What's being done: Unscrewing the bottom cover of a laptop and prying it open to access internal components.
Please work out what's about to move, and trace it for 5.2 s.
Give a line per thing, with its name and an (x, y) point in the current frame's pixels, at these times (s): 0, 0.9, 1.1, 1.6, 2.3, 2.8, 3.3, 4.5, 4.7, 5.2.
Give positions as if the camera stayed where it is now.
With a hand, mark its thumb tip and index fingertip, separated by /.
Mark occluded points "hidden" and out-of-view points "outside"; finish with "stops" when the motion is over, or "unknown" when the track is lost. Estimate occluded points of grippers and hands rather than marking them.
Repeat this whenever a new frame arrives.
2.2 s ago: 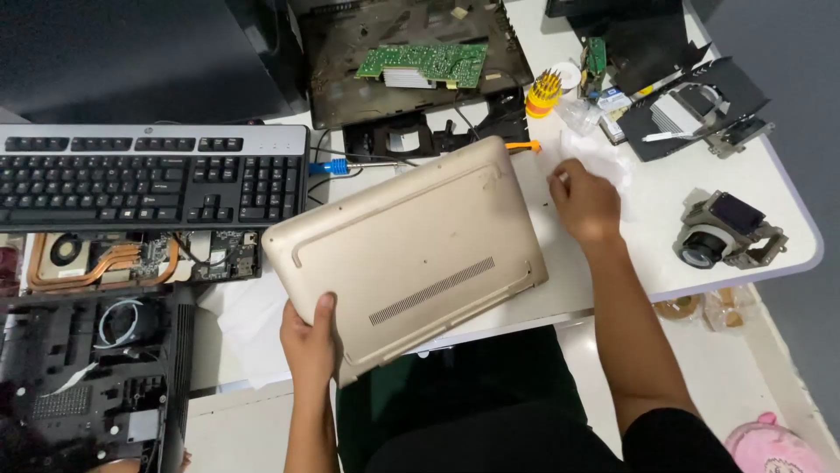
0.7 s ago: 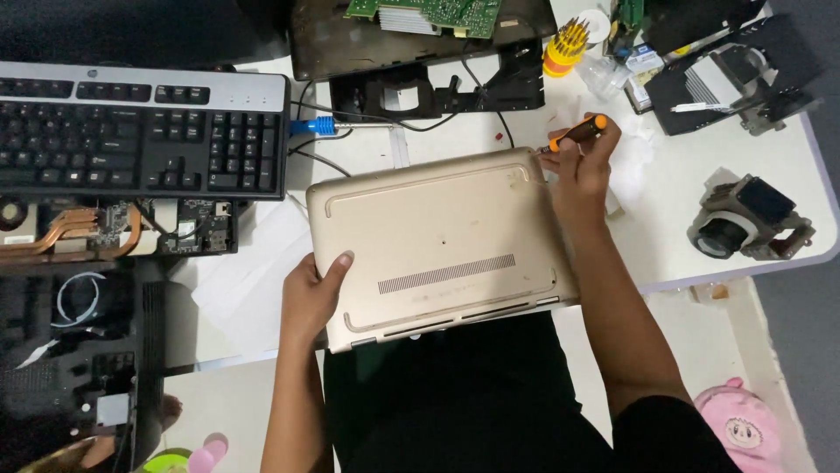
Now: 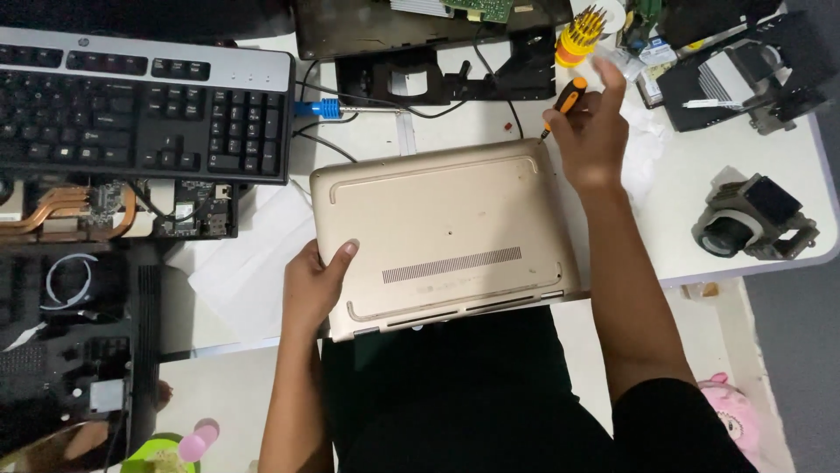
orange and black screwdriver: (564, 104) (590, 128) (600, 143) (642, 140) (578, 108) (577, 124) (509, 115) (497, 108) (494, 107) (483, 106)
left hand: (351, 244)/(346, 253) (343, 260)/(339, 264) (342, 274)/(335, 271) (345, 280)/(335, 269) (344, 256)/(333, 252) (345, 249)/(332, 248) (351, 241)/(337, 253) (493, 123)/(494, 95) (489, 117)/(493, 96) (479, 116)/(463, 61)
right hand: (551, 113)/(596, 63) (582, 127)/(634, 107) (592, 142)/(642, 134) (613, 130)/(719, 129) (549, 130)/(565, 113) (557, 152)/(575, 131) (487, 141)/(500, 123) (484, 135)/(489, 125) (482, 141)/(487, 129) (480, 135)/(483, 116)

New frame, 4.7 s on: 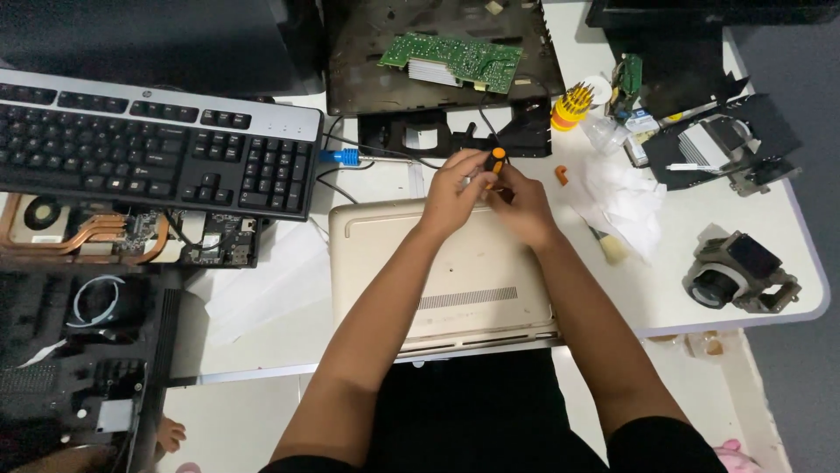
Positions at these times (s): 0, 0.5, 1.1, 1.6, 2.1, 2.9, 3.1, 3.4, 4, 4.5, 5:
orange and black screwdriver: (495, 164) (485, 164) (488, 165) (488, 158) (495, 150) (625, 198) (621, 199) (626, 199) (608, 208) (479, 156) (445, 185)
left hand: (491, 173)/(494, 156) (481, 172)/(469, 126) (497, 182)/(492, 145) (487, 172)/(491, 150) (486, 188)/(492, 152) (552, 223)/(548, 221) (564, 219)/(567, 220) (566, 213)/(569, 220) (455, 176)/(459, 175) (424, 185)/(434, 178) (374, 174)/(392, 164)
right hand: (484, 193)/(489, 183) (482, 188)/(485, 172) (489, 192)/(488, 179) (482, 186)/(488, 185) (485, 182)/(492, 176) (590, 190)/(596, 186) (592, 186)/(598, 183) (599, 184)/(604, 184) (584, 190)/(589, 189) (445, 154)/(451, 153) (410, 191)/(422, 184)

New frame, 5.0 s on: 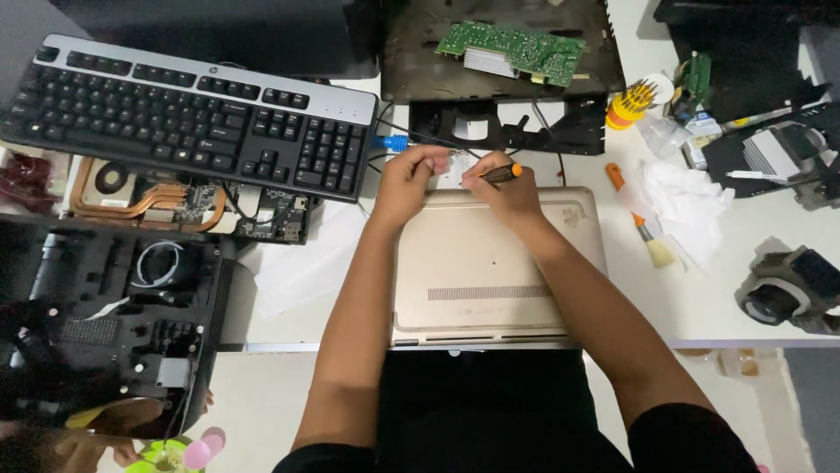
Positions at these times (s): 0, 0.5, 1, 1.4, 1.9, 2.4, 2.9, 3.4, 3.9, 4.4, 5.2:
orange and black screwdriver: (495, 176) (470, 166) (445, 169) (449, 165) (455, 167) (454, 168) (449, 172) (444, 162) (452, 166) (451, 172) (512, 139)
left hand: (425, 161)/(445, 152) (421, 163)/(436, 146) (438, 167)/(446, 150) (445, 177)/(446, 161) (447, 177)/(447, 165) (452, 186)/(449, 162) (442, 175)/(452, 156) (444, 173)/(445, 154) (453, 184)/(448, 159) (445, 179)/(454, 153) (420, 150)/(427, 132)
right hand: (460, 180)/(472, 174) (443, 172)/(453, 174) (430, 177)/(442, 186) (433, 194)/(434, 189) (434, 196)/(442, 180) (433, 195)/(439, 179) (433, 200)/(430, 174) (430, 194)/(432, 175) (440, 189)/(441, 176) (441, 197)/(451, 192) (490, 166)/(489, 157)

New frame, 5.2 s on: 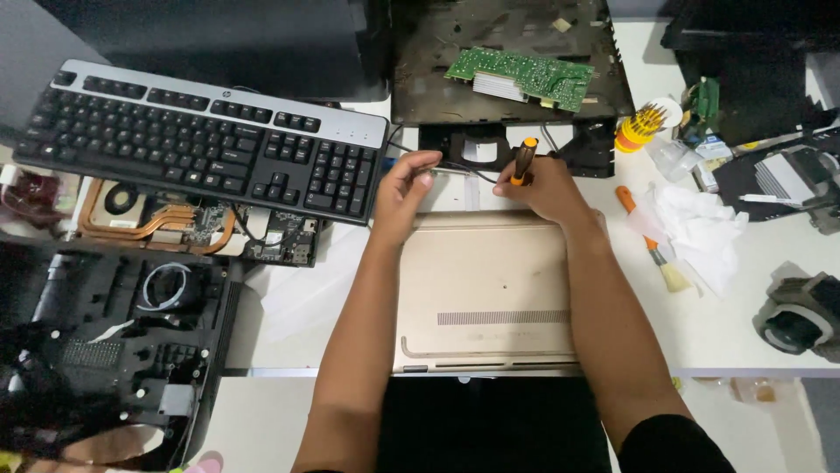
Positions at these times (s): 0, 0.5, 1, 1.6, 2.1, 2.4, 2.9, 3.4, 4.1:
gold laptop: (504, 290) (504, 295) (527, 298) (542, 294) stops
orange and black screwdriver: (522, 163) (516, 170) (561, 165) (577, 176) (457, 193) (450, 197) (432, 192) (424, 191) (431, 194)
left hand: (431, 175)/(438, 156) (412, 262)/(413, 235) (424, 269)/(415, 239) (421, 235)/(421, 204) (414, 215)/(430, 206) (416, 218)/(431, 214) (424, 216)/(421, 226) (422, 218)/(431, 217) (423, 218)/(430, 212)
right hand: (500, 190)/(499, 181) (479, 189)/(480, 185) (519, 175)/(519, 181) (530, 165)/(538, 168) (421, 185)/(432, 204) (417, 191)/(431, 207) (406, 207)/(424, 206) (414, 207)/(415, 171) (419, 207)/(421, 177)

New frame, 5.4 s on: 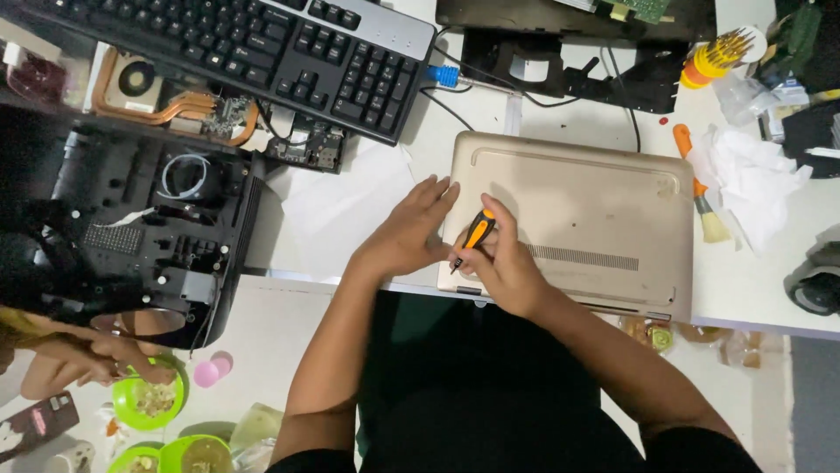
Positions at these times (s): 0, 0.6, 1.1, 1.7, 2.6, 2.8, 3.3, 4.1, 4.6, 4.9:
gold laptop: (568, 226) (566, 228) (571, 226) (573, 219) (589, 224) (611, 239) (614, 215) (599, 204) (576, 184) (559, 184)
orange and black screwdriver: (474, 238) (685, 210) (693, 215) (741, 217) (791, 239) (835, 321) outside (827, 160) (763, 90) (709, 81)
left hand: (449, 254)/(454, 188) (477, 185)/(455, 153) (482, 183)/(454, 145) (449, 162)/(429, 133) (437, 179)/(420, 146) (420, 239)/(408, 223) (426, 215)/(403, 197) (408, 218)/(398, 208) (406, 213)/(399, 202) (399, 228)/(392, 216)
right hand: (465, 251)/(482, 196) (690, 229)/(694, 210) (688, 227)/(696, 219) (717, 208)/(723, 212) (764, 227)/(771, 225) (808, 304)/(798, 295) outside/(776, 252) (796, 137)/(788, 150) (733, 70)/(748, 108) (679, 69)/(694, 101)

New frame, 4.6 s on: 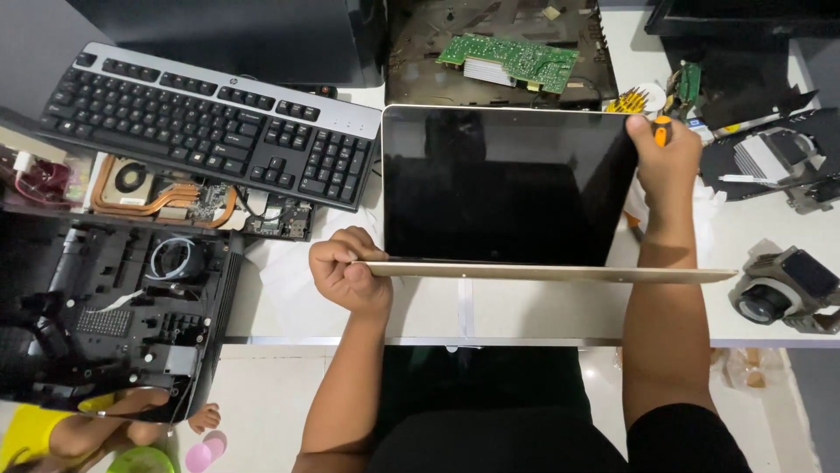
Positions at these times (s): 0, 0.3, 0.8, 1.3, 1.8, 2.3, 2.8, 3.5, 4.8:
gold laptop: (512, 226) (504, 227) (499, 223) (499, 221) (487, 225) (477, 224) (465, 220) (487, 221) (501, 216)
orange and black screwdriver: (661, 131) (624, 127) (610, 120) (726, 108) (643, 178) (536, 214) (538, 239) (835, 172) (652, 185)
left hand: (353, 267)/(351, 259) (351, 280)/(349, 271) (354, 286)/(348, 274) (358, 260)/(349, 249) (399, 273)/(374, 255) (387, 266)/(357, 259) (383, 266)/(365, 257) (354, 262)/(353, 257) (411, 296)/(371, 250)
right hand: (634, 118)/(654, 147) (597, 120)/(617, 144) (587, 119)/(612, 128) (779, 74)/(706, 88) (598, 218)/(607, 171) (507, 235)/(511, 208) (510, 255)/(519, 224) outside (656, 144)/(639, 144)

